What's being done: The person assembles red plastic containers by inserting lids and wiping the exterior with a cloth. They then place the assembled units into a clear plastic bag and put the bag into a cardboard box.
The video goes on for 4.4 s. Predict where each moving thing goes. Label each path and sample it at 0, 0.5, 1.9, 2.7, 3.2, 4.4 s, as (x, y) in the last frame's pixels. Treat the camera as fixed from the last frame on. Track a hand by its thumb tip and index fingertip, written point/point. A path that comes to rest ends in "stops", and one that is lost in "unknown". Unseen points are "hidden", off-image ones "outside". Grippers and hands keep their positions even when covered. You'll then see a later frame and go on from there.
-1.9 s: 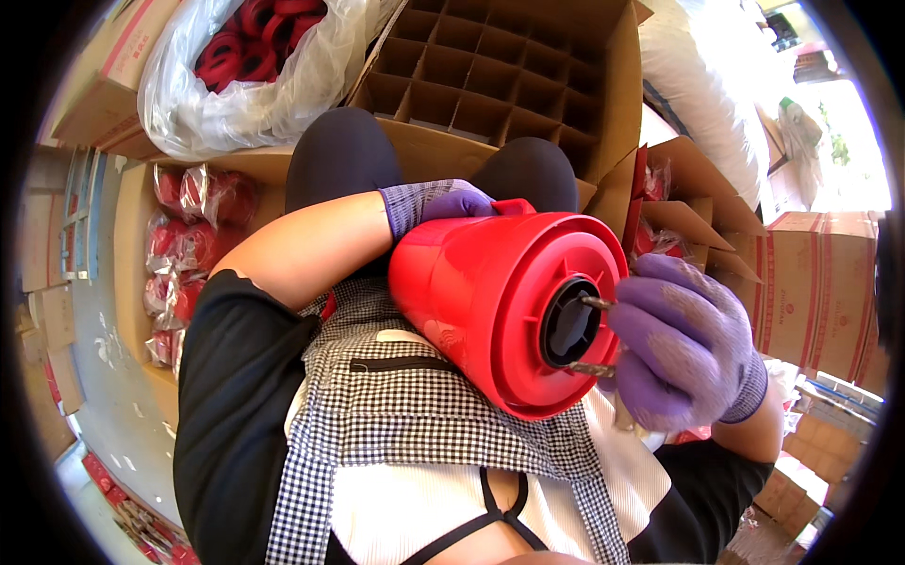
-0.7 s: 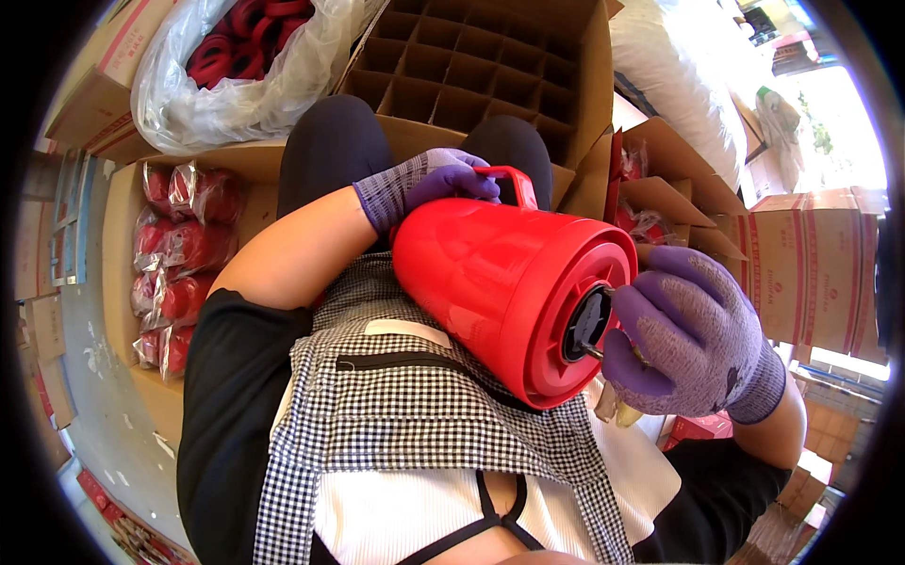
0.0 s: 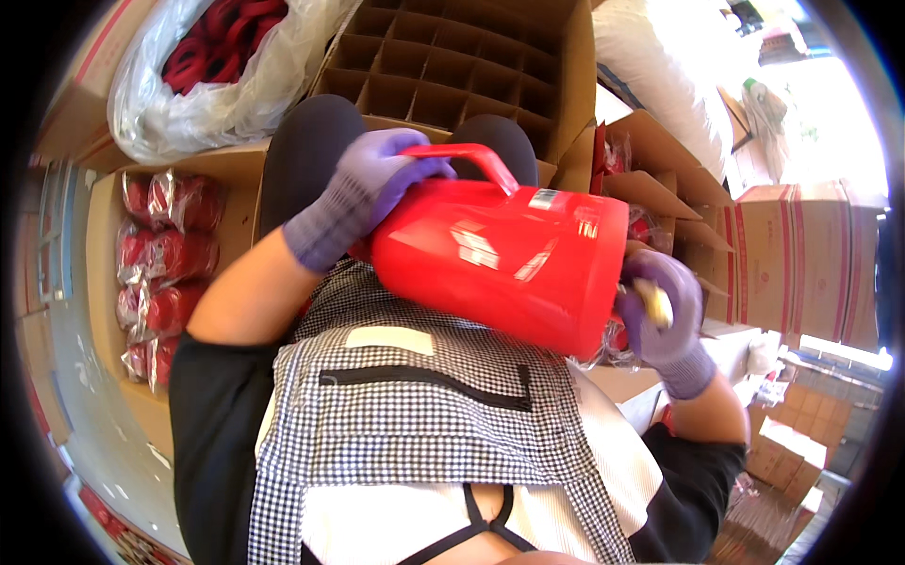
red plastic thermos jug: (498, 261) (469, 288) (425, 146) (394, 159) (410, 165) (410, 165)
two-pronged metal tool with yellowish handle: (649, 299) (579, 357) hidden hidden hidden (523, 98)
clear plastic bag: (185, 201) (185, 201) (185, 201) (188, 207) (165, 7) (385, 7)
left hand: (439, 170)/(439, 168) (431, 172)/(436, 179) (337, 159)/(355, 158) (169, 206)/(165, 217) unknown
right hand: (603, 289)/(620, 280) (601, 342)/(592, 336) (497, 99)/(502, 74) (458, 147)/(415, 95) (212, 100)/(207, 43) (413, 27)/outside

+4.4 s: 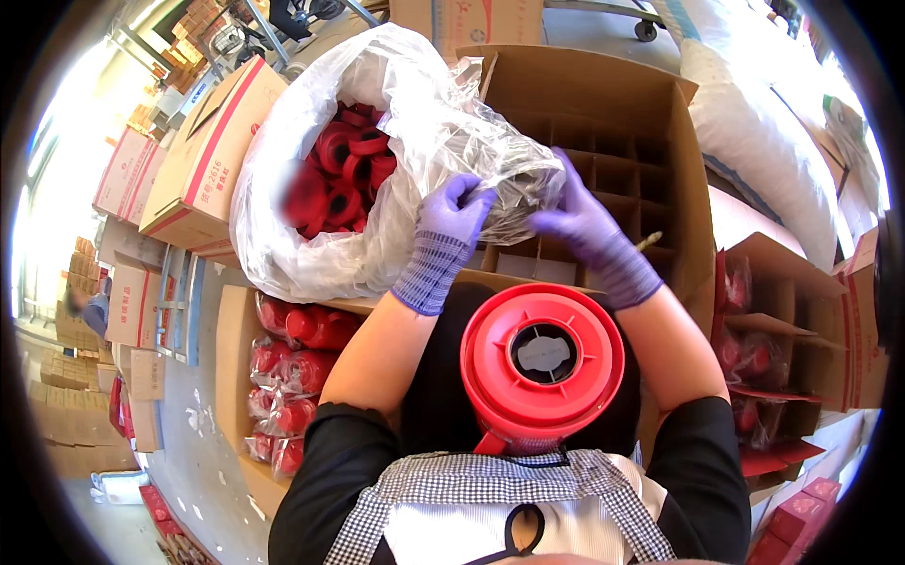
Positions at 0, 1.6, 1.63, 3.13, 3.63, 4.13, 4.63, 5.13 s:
red plastic thermos jug: (539, 370) (558, 358) (571, 357) (778, 290) (781, 300) (770, 291) (758, 303) (765, 301)
clear plastic bag: (498, 169) (531, 388) (541, 386) (778, 289) (793, 306) (788, 310) (759, 310) (769, 298)
left hand: (491, 199)/(483, 188) (378, 465)/(382, 454) (367, 447)/(374, 435) (459, 348)/(465, 330) (454, 349)/(458, 330) (469, 342)/(477, 322) (455, 346)/(458, 326) (444, 334)/(445, 317)
right hand: (530, 209)/(539, 156) (600, 378)/(590, 370) (624, 364)/(614, 355) (804, 267)/(814, 262) (822, 298)/(823, 277) (794, 272)/(816, 268) (759, 304)/(765, 307) (843, 328)/(839, 310)

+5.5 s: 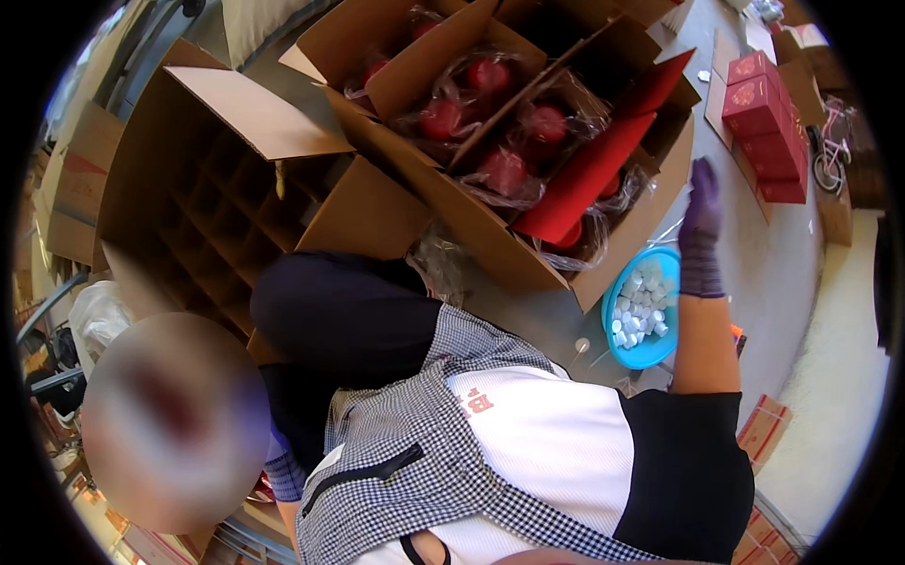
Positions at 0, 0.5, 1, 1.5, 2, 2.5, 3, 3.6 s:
two-pronged metal tool with yellowish handle: (280, 178) (280, 178) (280, 178) (298, 169) (478, 266) (447, 251) (488, 257) hidden
cardboard box with empty grid dividers: (240, 212) (240, 212) (240, 212) (240, 212) (240, 212) (240, 212) (240, 212) (215, 206)
left hand: (254, 399)/(246, 384) (313, 423)/(298, 411) (271, 449)/(256, 442) (275, 348)/(266, 333) (262, 367)/(254, 352) (275, 363)/(268, 350) (273, 334)/(262, 318) (243, 255)/(231, 256)
right hand: (692, 164)/(697, 157) (594, 215)/(599, 188) (643, 82)/(648, 57) (305, 163)/(286, 151) (463, 270)/(476, 271) (439, 253)/(440, 257) (473, 269)/(485, 256) (348, 259)/(338, 247)

